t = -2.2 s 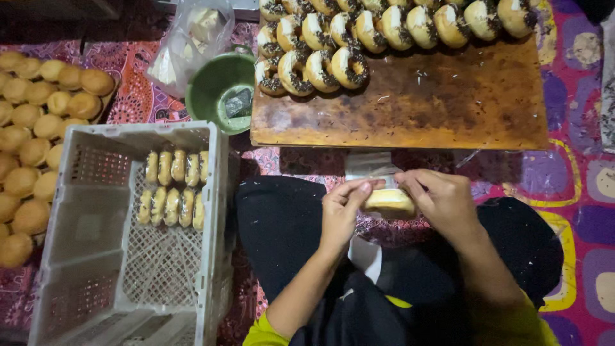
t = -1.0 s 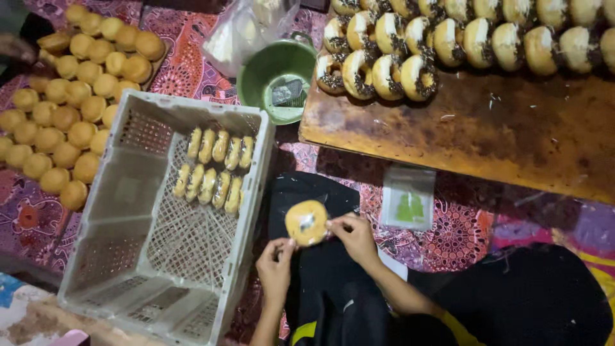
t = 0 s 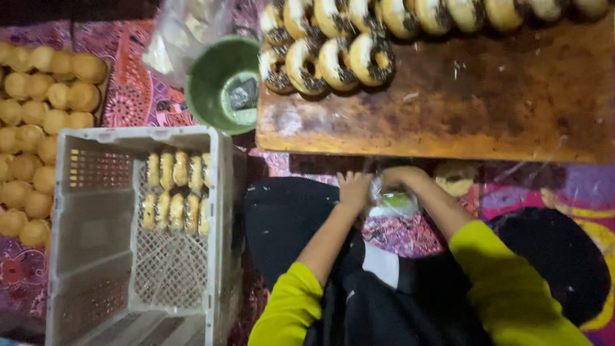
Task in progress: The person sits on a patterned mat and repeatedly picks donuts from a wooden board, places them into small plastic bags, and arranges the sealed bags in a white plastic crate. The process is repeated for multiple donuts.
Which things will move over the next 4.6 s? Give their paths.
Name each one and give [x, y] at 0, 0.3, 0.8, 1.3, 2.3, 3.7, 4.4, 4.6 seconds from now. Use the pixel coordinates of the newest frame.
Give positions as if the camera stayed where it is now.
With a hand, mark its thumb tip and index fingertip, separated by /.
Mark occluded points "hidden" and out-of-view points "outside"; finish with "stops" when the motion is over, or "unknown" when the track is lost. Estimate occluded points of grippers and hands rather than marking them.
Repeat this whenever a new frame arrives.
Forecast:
sprinkled donut: [372, 60] [372, 60] [406, 91] [402, 177] [410, 232] [355, 228] [464, 172] [464, 172]
small clear plastic bag: [389, 195] [338, 215] [244, 202] [324, 171] [408, 222] [355, 228] [463, 172] [463, 172]
small clear plastic bag: hidden hidden hidden hidden hidden hidden [389, 187] [348, 206]
left hand: [373, 199]/[368, 171] [302, 189]/[327, 181] [210, 196]/[225, 180] [286, 167]/[305, 149] [398, 231]/[403, 217] [332, 259]/[329, 243] [377, 192]/[362, 159] [321, 197]/[319, 182]
right hand: [377, 182]/[381, 182] [344, 255]/[329, 221] [395, 120]/[432, 39] [381, 205]/[485, 128] [445, 226]/[438, 211] [375, 227]/[372, 220] [379, 180]/[386, 182] [348, 248]/[343, 199]

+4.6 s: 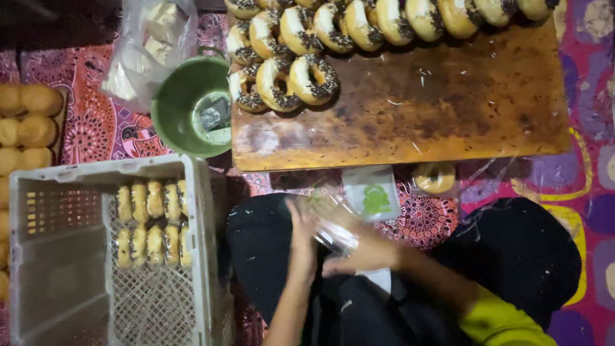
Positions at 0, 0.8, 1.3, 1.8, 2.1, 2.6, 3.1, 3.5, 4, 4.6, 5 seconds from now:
donut in clear bag: hidden hidden hidden hidden hidden hidden hidden hidden hidden [440, 204] [180, 275]
sprinkled donut: [434, 177] [434, 177] [434, 177] [434, 177] [434, 177] [434, 177] [434, 177] [434, 177] [434, 177] [439, 199] [196, 284]
sprinkled donut: [314, 80] [376, 123] [382, 215] [388, 231] [382, 207] [404, 296] [397, 313] [298, 248] [407, 216] [437, 195] [207, 304]
small clear plastic bag: [434, 177] [434, 177] [434, 177] [434, 177] [434, 177] [434, 177] [434, 177] [434, 177] [434, 177] [439, 199] [196, 283]
small clear plastic bag: [329, 221] [265, 227] [336, 209] [364, 215] [372, 204] [397, 282] [397, 310] [298, 248] [407, 215] [437, 194] [206, 305]
left hand: [302, 215]/[299, 200] [237, 224]/[252, 209] [303, 205]/[325, 184] [355, 214]/[358, 198] [371, 216]/[372, 199] [379, 257]/[392, 254] [407, 322]/[417, 309] [280, 281]/[277, 278] [386, 229]/[381, 214] [447, 195]/[420, 185] [220, 324]/[135, 285]
right hand: [333, 263]/[323, 215] [363, 157]/[421, 99] [382, 245]/[455, 182] [401, 258]/[456, 194] [382, 251]/[461, 204] [413, 276]/[402, 257] [408, 318]/[389, 277] [325, 249]/[321, 248] [423, 219]/[426, 205] [452, 199]/[447, 185] [410, 274]/[394, 237]

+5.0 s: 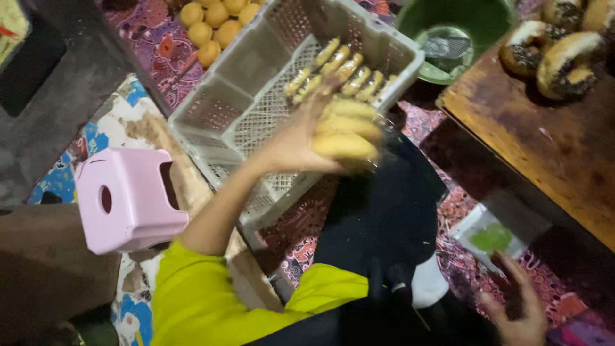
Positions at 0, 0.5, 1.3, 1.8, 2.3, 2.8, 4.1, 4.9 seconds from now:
donut in clear bag: [350, 111] [295, 132] [305, 139] stops
sprinkled donut: [348, 129] [302, 138] [317, 145] stops
sprinkled donut: [344, 148] [314, 147] [312, 152] stops
sprinkled donut: [571, 65] [571, 65] [571, 65] [571, 65] [588, 132] [562, 216] [471, 334] [408, 180]
small clear plastic bag: [348, 129] [302, 138] [317, 145] stops
small clear plastic bag: [344, 148] [314, 147] [312, 152] stops
small clear plastic bag: hidden hidden [484, 228] [411, 126] [389, 125] [497, 174] [468, 333] [408, 180]
left hand: [335, 170]/[326, 85] [314, 141]/[290, 116] [469, 224]/[477, 197] [408, 108]/[437, 108] [379, 105]/[410, 109] [484, 145]/[511, 150] [491, 329]/[503, 340] [381, 187]/[382, 185]
right hand: [486, 293]/[505, 258] [507, 294]/[515, 270] [474, 213]/[487, 218] [569, 97]/[605, 83] [538, 177]/outside [529, 242]/outside [549, 317]/[560, 288] [418, 200]/[421, 204]

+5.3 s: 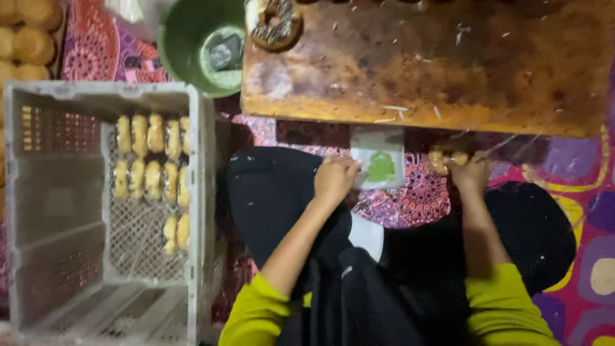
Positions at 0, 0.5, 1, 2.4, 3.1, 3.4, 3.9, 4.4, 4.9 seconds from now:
sprinkled donut: [448, 161] [464, 159] [464, 159] [464, 159] [464, 159] [464, 159] [464, 159] hidden hidden
sprinkled donut: [273, 22] [273, 22] [274, 19] [389, 184] [425, 311] [389, 244] [321, 207] [473, 158] [473, 158]
small clear plastic bag: [448, 161] [464, 159] [464, 159] [464, 159] [464, 159] [464, 159] [464, 159] hidden hidden
small clear plastic bag: hidden [385, 171] [292, 154] [385, 163] [419, 300] [386, 240] [320, 206] [470, 157] [470, 157]
small clear plastic bag: hidden hidden hidden hidden hidden hidden hidden [390, 168] [402, 175]
left hand: [362, 167]/[355, 170] [367, 171]/[356, 138] [257, 154]/[275, 139] [367, 165]/[354, 146] [428, 257]/[445, 257] [377, 198]/[397, 201] [313, 227]/[306, 216] [383, 174]/[377, 140] [369, 159]/[365, 148]
right hand: [441, 155]/[463, 152] [372, 167]/[380, 167] [261, 49]/outside [412, 200]/[420, 176] [446, 267]/[434, 203] [411, 214]/[397, 207] [339, 208]/[340, 189] [402, 155]/[405, 150] [400, 203]/[392, 170]

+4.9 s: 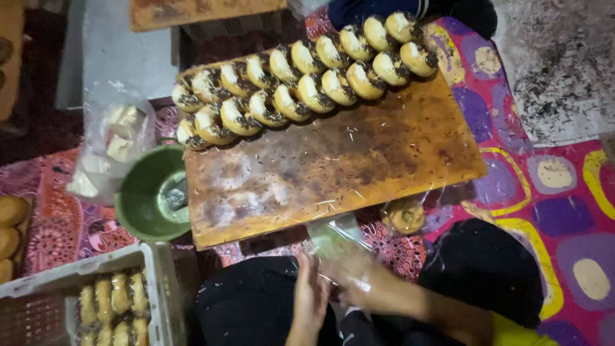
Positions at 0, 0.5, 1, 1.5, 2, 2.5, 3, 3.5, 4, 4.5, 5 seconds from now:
sprinkled donut: hidden hidden hidden hidden hidden hidden hidden hidden [370, 248] outside outside
sprinkled donut: [404, 215] [404, 215] [404, 215] [404, 215] [404, 215] [404, 215] [404, 215] [404, 215] [374, 244] outside outside
sprinkled donut: [419, 59] [435, 60] [430, 136] [349, 241] [333, 238] [380, 340] [343, 335] [309, 295] [386, 233] outside outside
small clear plastic bag: hidden hidden hidden hidden hidden hidden hidden hidden [370, 248] outside outside
small clear plastic bag: [404, 215] [404, 215] [404, 215] [404, 215] [404, 215] [404, 215] [404, 215] [404, 215] [375, 243] outside outside
small clear plastic bag: [340, 259] [283, 267] [310, 235] [320, 271] [316, 274] outside outside [308, 304] [378, 241] outside outside
left hand: [306, 256]/[306, 244] [253, 261]/[269, 246] [280, 240]/[298, 222] [306, 263]/[305, 247] [312, 272]/[296, 257] outside outside [299, 333]/[296, 322] [377, 249]/[340, 231] outside outside
right hand: [347, 288]/[326, 261] [414, 75]/[478, 43] [412, 165]/[486, 130] [337, 296]/[394, 239] [348, 291]/[340, 279] [384, 292]/[380, 275] [318, 338]/[311, 334] [329, 305]/[324, 290] [383, 242]/[381, 223] [334, 259]/[334, 267] [376, 247]/[375, 250]

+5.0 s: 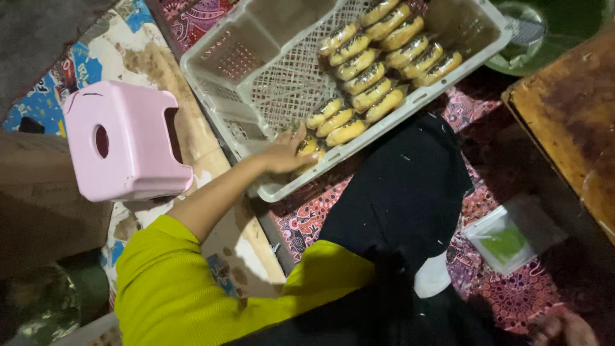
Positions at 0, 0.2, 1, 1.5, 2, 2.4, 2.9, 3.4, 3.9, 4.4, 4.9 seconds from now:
sprinkled donut: [294, 137] [294, 161] stops
sprinkled donut: [307, 147] [297, 177] stops
sprinkled donut: outside outside outside outside outside outside [588, 341] outside outside [451, 186] [574, 284]
small clear plastic bag: [294, 137] [294, 161] stops
small clear plastic bag: [307, 147] [297, 177] stops
small clear plastic bag: hidden hidden [532, 271] [486, 210] [559, 237] [603, 260] [586, 329] outside outside [453, 187] [570, 283]
left hand: [320, 161]/[303, 120] [391, 166]/[393, 133] [533, 233]/[529, 227] [492, 184]/[505, 193] [567, 196]/[592, 210] [596, 242]/[597, 231] [591, 309]/[605, 301] outside [514, 243]/[520, 236] [416, 201]/[414, 198] [494, 258]/[497, 234]
right hand: [568, 312]/[558, 309] outside [515, 285]/[539, 257] outside outside [597, 308]/outside outside outside outside/[537, 325] [465, 221]/[465, 216] [573, 290]/[591, 296]

